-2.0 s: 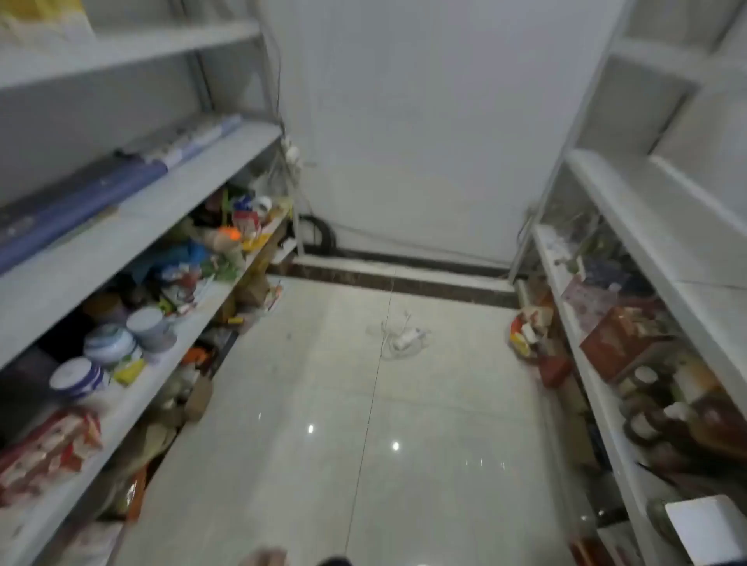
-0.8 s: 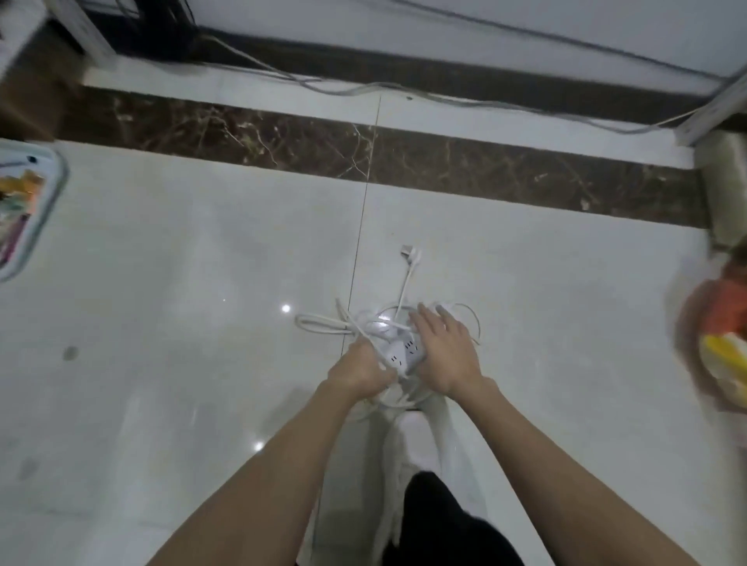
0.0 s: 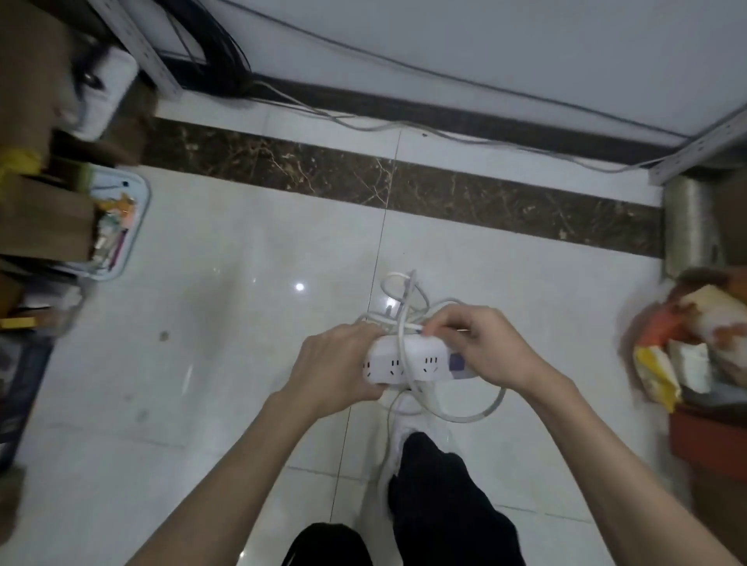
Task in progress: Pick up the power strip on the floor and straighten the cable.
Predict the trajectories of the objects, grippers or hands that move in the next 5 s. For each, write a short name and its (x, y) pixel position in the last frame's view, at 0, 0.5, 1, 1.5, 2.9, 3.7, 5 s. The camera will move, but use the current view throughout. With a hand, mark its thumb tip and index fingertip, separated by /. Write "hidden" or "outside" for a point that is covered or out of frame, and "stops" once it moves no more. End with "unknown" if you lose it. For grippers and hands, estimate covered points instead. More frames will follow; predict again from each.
white and purple power strip with cable: (414, 361) (367, 7) hidden hidden hidden hidden hidden
left hand: (388, 382)/(388, 337) (394, 208)/(315, 173) unknown

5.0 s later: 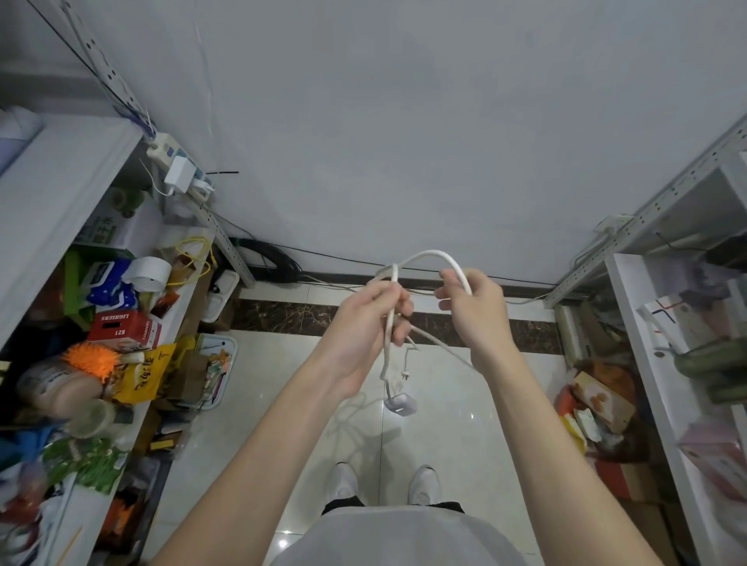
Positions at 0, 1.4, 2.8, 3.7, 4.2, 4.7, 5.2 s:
white and purple power strip with cable: (399, 403) (403, 393) (360, 409) (366, 409) (374, 410) stops
left hand: (396, 288)/(406, 299) (427, 232)/(449, 235) (416, 257)/(409, 296) (438, 277)/(424, 304) (393, 263)/(389, 318) (370, 274)/(346, 323) (382, 279)/(361, 321)
right hand: (446, 276)/(435, 284) (433, 287)/(403, 279) (434, 240)/(421, 234) (440, 262)/(422, 258) (463, 272)/(442, 262) (489, 280)/(477, 267) (494, 283)/(472, 277)

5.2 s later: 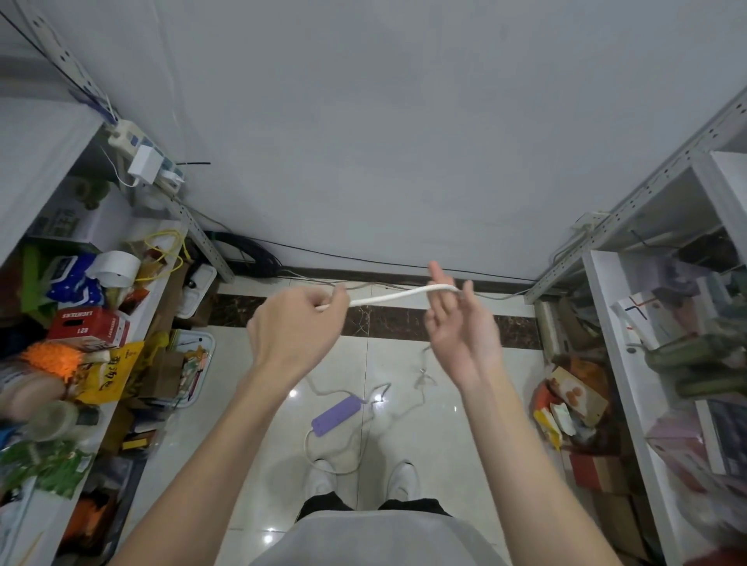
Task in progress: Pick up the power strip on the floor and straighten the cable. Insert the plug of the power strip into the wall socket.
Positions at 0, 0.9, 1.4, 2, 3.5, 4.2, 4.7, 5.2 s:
white and purple power strip with cable: (336, 414) (342, 412) (341, 415) (340, 418) (380, 302) (645, 278) (607, 216) (599, 236)
left hand: (339, 280)/(317, 322) (385, 272)/(380, 319) (330, 269)/(330, 326) (326, 272)/(337, 321) (353, 312)/(367, 316) (618, 287)/(618, 308) (591, 216)/(577, 232) (574, 240)/(563, 253)
right hand: (458, 283)/(438, 275) (420, 275)/(401, 272) (425, 280)/(419, 275) (443, 279)/(431, 276) (386, 293)/(376, 285) (662, 266)/(665, 256) (629, 209)/(628, 204) (629, 230)/(628, 226)

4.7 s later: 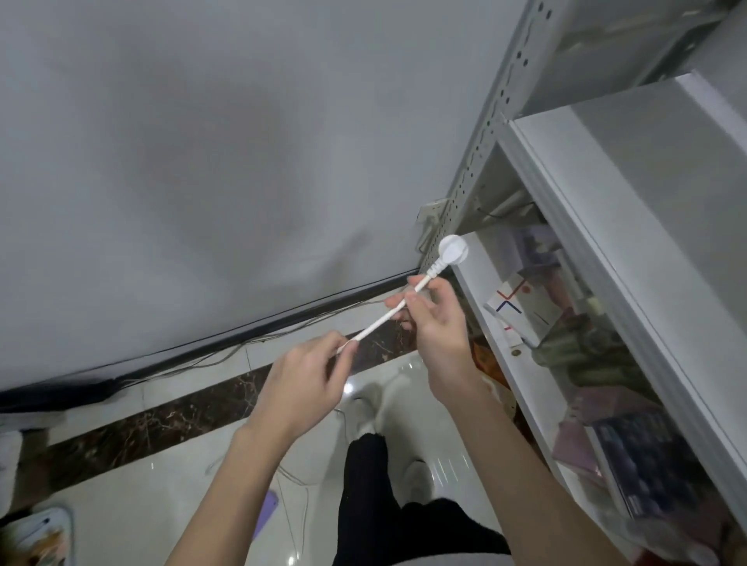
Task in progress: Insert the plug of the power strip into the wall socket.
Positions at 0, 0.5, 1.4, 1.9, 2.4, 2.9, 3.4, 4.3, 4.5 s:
white and purple power strip with cable: (379, 321) (431, 256) (432, 251) (436, 246) (416, 266) (416, 271) (421, 273) (403, 284) (401, 290)
left hand: (351, 342)/(345, 364) (405, 273)/(399, 291) (413, 268)/(415, 268) (426, 262)/(423, 265) (406, 273)/(407, 281) (408, 275)/(410, 280) (415, 276)/(418, 278) (395, 291)/(397, 297) (397, 293)/(396, 297)
right hand: (409, 295)/(405, 285) (461, 240)/(459, 233) (466, 228)/(461, 228) (423, 258)/(428, 261) (429, 250)/(430, 250) (424, 259)/(425, 266) (425, 269)/(426, 274) (417, 271)/(411, 279) (405, 281)/(405, 289)

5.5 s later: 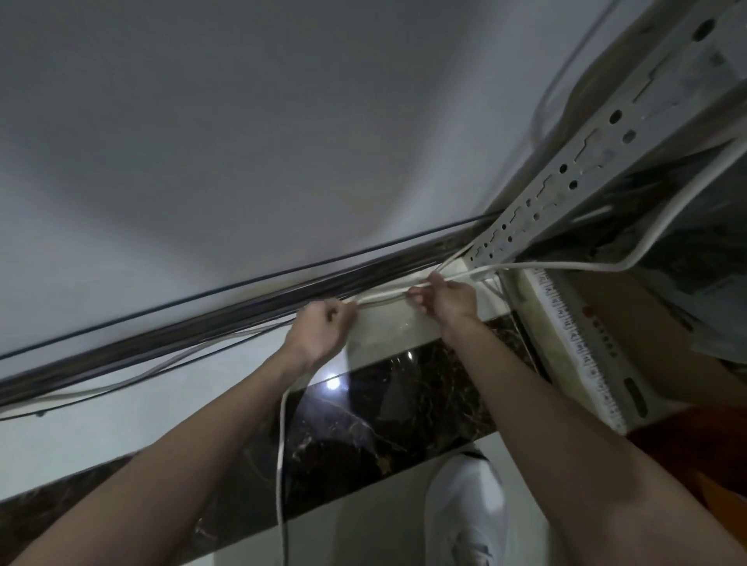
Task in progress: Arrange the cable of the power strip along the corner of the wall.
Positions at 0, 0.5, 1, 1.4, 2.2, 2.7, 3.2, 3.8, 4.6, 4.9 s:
white and purple power strip with cable: (383, 296) (353, 309) (335, 314) (318, 328) (269, 352) (241, 352) (230, 387) (194, 385) (103, 406) (79, 426)
left hand: (360, 301)/(352, 328) (321, 307)/(308, 339) (313, 321)/(297, 341) (276, 356)/(278, 356) (230, 370)/(235, 388) (219, 372)/(227, 368) (203, 410)/(207, 409) (154, 420)/(164, 409) (39, 458)/(63, 449) (54, 465)/(61, 437)
right hand: (434, 276)/(419, 289) (389, 304)/(400, 321) (367, 314)/(363, 307) (365, 309)/(363, 307) (303, 330)/(312, 325) (264, 341)/(274, 335) (248, 362)/(246, 356) (218, 363)/(232, 357) (156, 377)/(170, 375) (102, 430)/(87, 417)

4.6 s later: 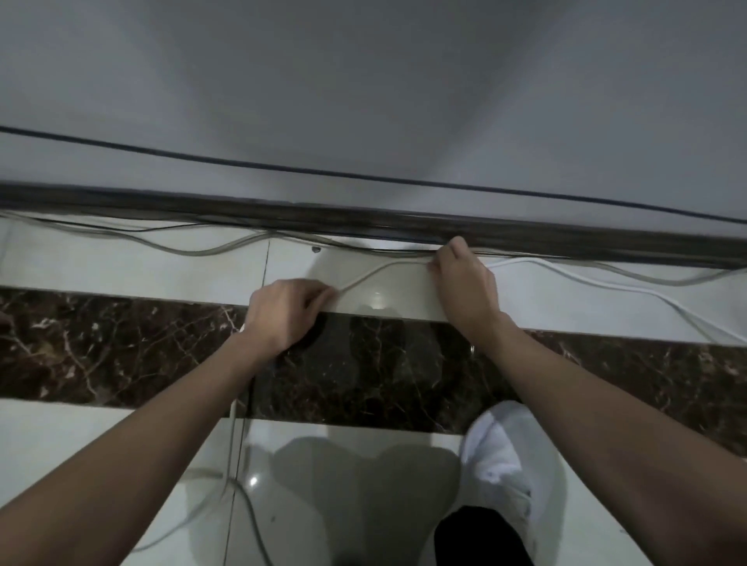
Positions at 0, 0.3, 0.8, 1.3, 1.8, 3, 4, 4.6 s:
white and purple power strip with cable: (383, 266) (347, 275) (317, 263) (288, 272) (225, 283) (116, 262) (72, 257) (7, 229)
left hand: (335, 286)/(333, 289) (318, 298)/(331, 278) (274, 265)/(284, 280) (253, 284)/(258, 292) (191, 287)/(197, 297) (24, 275)/(16, 289) (25, 264)/(29, 280) outside
right hand: (434, 261)/(440, 265) (363, 286)/(356, 270) (360, 260)/(366, 252) (325, 268)/(331, 262) (264, 286)/(253, 261) (231, 267)/(238, 250) (109, 237)/(134, 233) (7, 239)/(28, 224)

